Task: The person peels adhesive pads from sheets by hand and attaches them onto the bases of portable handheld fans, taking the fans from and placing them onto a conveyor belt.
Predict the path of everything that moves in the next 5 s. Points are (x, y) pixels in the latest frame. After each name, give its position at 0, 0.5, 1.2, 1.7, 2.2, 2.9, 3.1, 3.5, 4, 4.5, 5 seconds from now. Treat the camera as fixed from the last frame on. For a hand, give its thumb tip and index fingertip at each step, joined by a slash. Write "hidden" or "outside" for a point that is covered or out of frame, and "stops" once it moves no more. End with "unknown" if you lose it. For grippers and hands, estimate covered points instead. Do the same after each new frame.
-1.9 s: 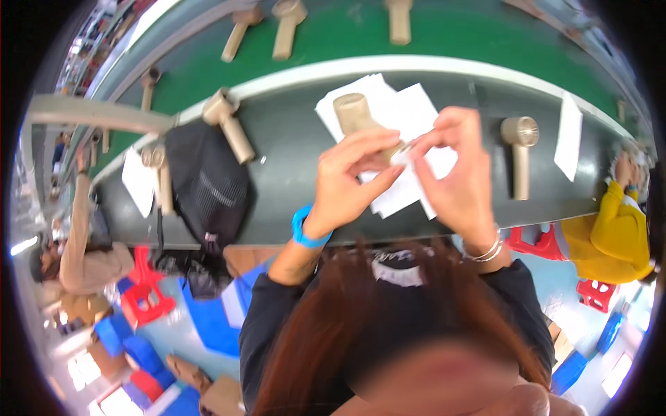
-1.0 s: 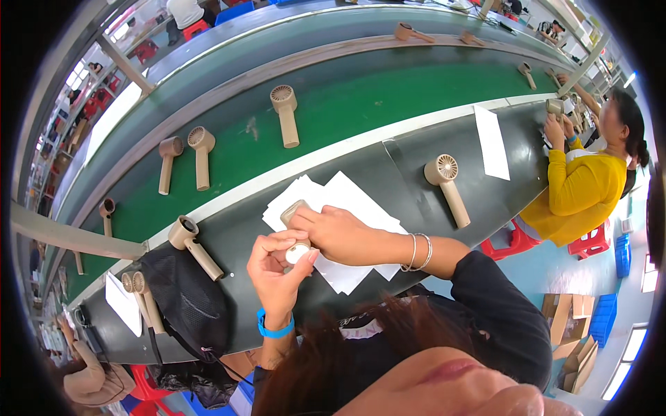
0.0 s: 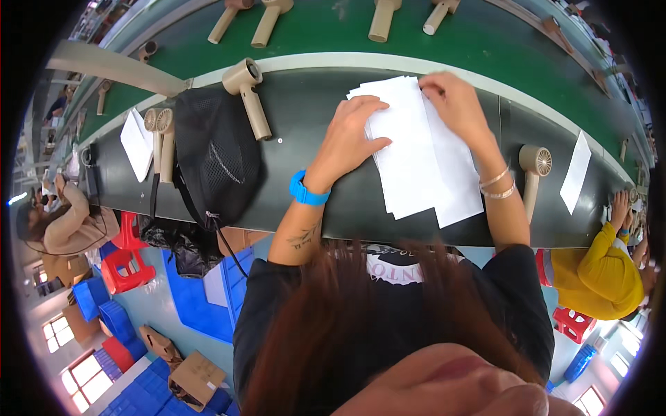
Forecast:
beige handheld fan: (271, 19) (271, 19) (248, 15) (241, 6) (310, 73) (395, 113) (399, 120) (402, 123) (404, 123) (406, 125) (400, 125)
beige handheld fan: (384, 18) (384, 18) (384, 18) (422, 16) (463, 18) (506, 55) stops
white oval adhesive pad: hidden hidden (456, 130) outside (500, 4) (455, 130) (439, 166) (439, 169) (442, 166) (445, 169) (435, 172)
left hand: (387, 139)/(386, 107) (416, 171)/(422, 121) (244, 39)/(238, 29) outside (325, 56)/(294, 18) (408, 141)/(405, 105) (413, 171)/(417, 131) (414, 172)/(425, 144) (417, 170)/(426, 142) (417, 174)/(426, 148) (413, 177)/(420, 151)
right hand: (433, 86)/(427, 77) (431, 147)/(434, 141) (464, 124)/(466, 119) (314, 19)/outside (460, 38)/(485, 4) (455, 125)/(471, 94) (448, 158)/(466, 129) (443, 161)/(460, 135) (444, 159)/(460, 137) (449, 165)/(465, 133) (442, 172)/(456, 133)

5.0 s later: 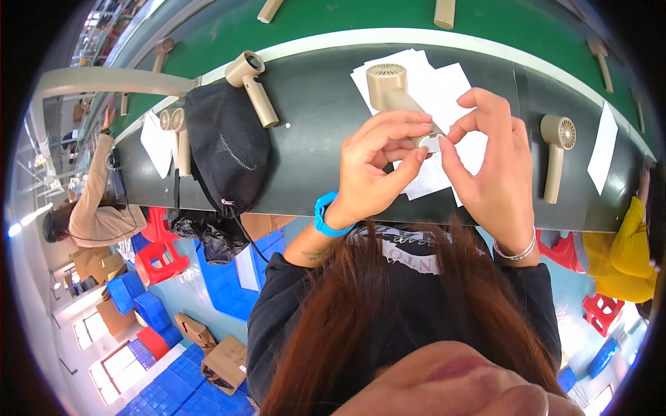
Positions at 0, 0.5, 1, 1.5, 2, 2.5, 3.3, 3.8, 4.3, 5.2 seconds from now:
beige handheld fan: (396, 97) (297, 29) (239, 5) stops
beige handheld fan: (444, 12) (444, 12) (444, 12) (444, 12) outside (353, 99) (367, 124) (371, 121) (382, 122) outside
white oval adhesive pad: (430, 144) (377, 44) (345, 1) (345, 1) (345, 1) (345, 1) hidden hidden hidden hidden
white oval adhesive pad: hidden hidden hidden (401, 122) (451, 111) (438, 120) (405, 162) (409, 161) (420, 164) outside
left hand: (421, 152)/(426, 124) outside (400, 125)/(402, 79) (406, 150)/(397, 96) outside (405, 118)/(380, 85) (411, 163)/(413, 126) (408, 160)/(414, 130) (416, 170)/(418, 139) (416, 8)/outside
right hand: (451, 145)/(461, 102) (458, 93)/(468, 71) (413, 121)/(410, 110) (414, 117)/(418, 113) (450, 112)/(452, 111) (449, 125)/(459, 106) (439, 150)/(457, 116) (436, 150)/(457, 119) (443, 156)/(458, 125) (457, 108)/(474, 83)

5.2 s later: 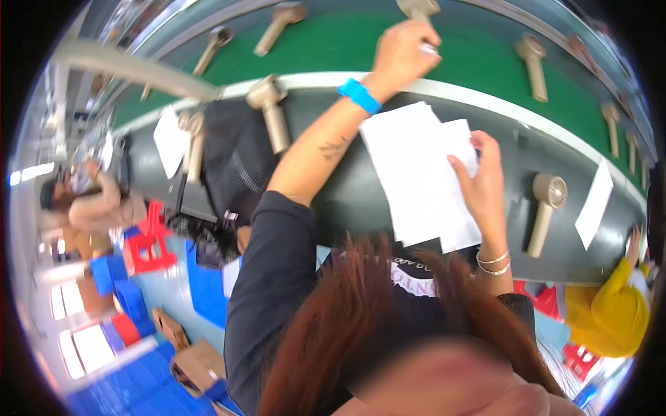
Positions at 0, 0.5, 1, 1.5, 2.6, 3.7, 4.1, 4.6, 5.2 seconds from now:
beige handheld fan: (419, 17) (290, 28) stops
beige handheld fan: (533, 66) (533, 66) (533, 66) (533, 66) (401, 147) (415, 161) stops
white oval adhesive pad: (429, 49) (415, 48) (400, 48) (400, 48) (400, 48) (400, 48) (400, 48) hidden hidden
white oval adhesive pad: hidden hidden hidden hidden (472, 156) (439, 202) stops
left hand: (432, 56)/(431, 45) (430, 67)/(435, 54) (409, 159)/(418, 146) (412, 157)/(419, 143) (408, 164)/(418, 137) (428, 212)/(442, 178) (426, 207)/(442, 179) (429, 208)/(443, 181) (430, 211)/(444, 187)
right hand: (456, 156)/(475, 135) (461, 154)/(464, 142) (421, 181)/(424, 175) (489, 88)/(500, 75) (479, 167)/(487, 155) (454, 203)/(479, 184) stops

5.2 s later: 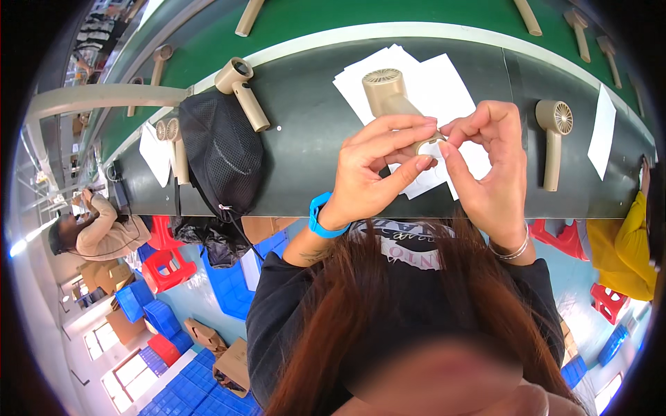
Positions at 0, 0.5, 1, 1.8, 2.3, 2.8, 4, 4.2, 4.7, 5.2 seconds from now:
beige handheld fan: (393, 104) (410, 68) outside outside stops
beige handheld fan: (527, 15) (527, 15) (527, 15) (414, 104) (347, 116) (358, 121) (360, 112) (381, 96) (391, 108) (356, 120)
white oval adhesive pad: (430, 149) (433, 31) outside outside stops
white oval adhesive pad: hidden hidden hidden hidden hidden hidden (405, 100) (403, 108) (423, 105) (444, 125)
left hand: (423, 158)/(432, 127) (421, 139)/(416, 129) (388, 76)/(391, 70) (429, 108)/(415, 61) (355, 82)/(362, 77) (359, 93)/(369, 93) (316, 83)/(339, 76) (290, 105)/(307, 69) (380, 132)/(372, 102) (391, 143)/(389, 117)
right hand: (447, 145)/(468, 120) (419, 132)/(394, 78) outside (437, 65)/(453, 34) (407, 143)/(400, 117) (390, 139)/(388, 123) (406, 103)/(410, 101) (404, 106)/(408, 104) (424, 94)/(425, 93) (446, 125)/(462, 99)

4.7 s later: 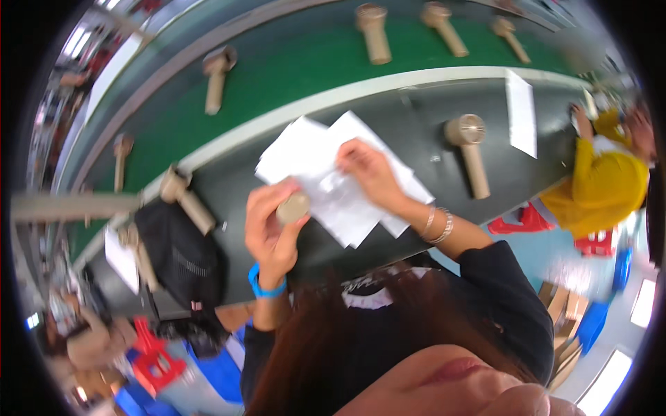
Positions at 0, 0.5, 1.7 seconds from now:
beige handheld fan: (291, 208) (298, 193) (289, 204)
white oval adhesive pad: (339, 171) (352, 192) (317, 237)
left hand: (304, 213)/(288, 190) (315, 220)/(304, 201) (323, 247)/(310, 214)
right hand: (337, 159)/(338, 158) (354, 191)/(360, 164) (332, 228)/(338, 203)

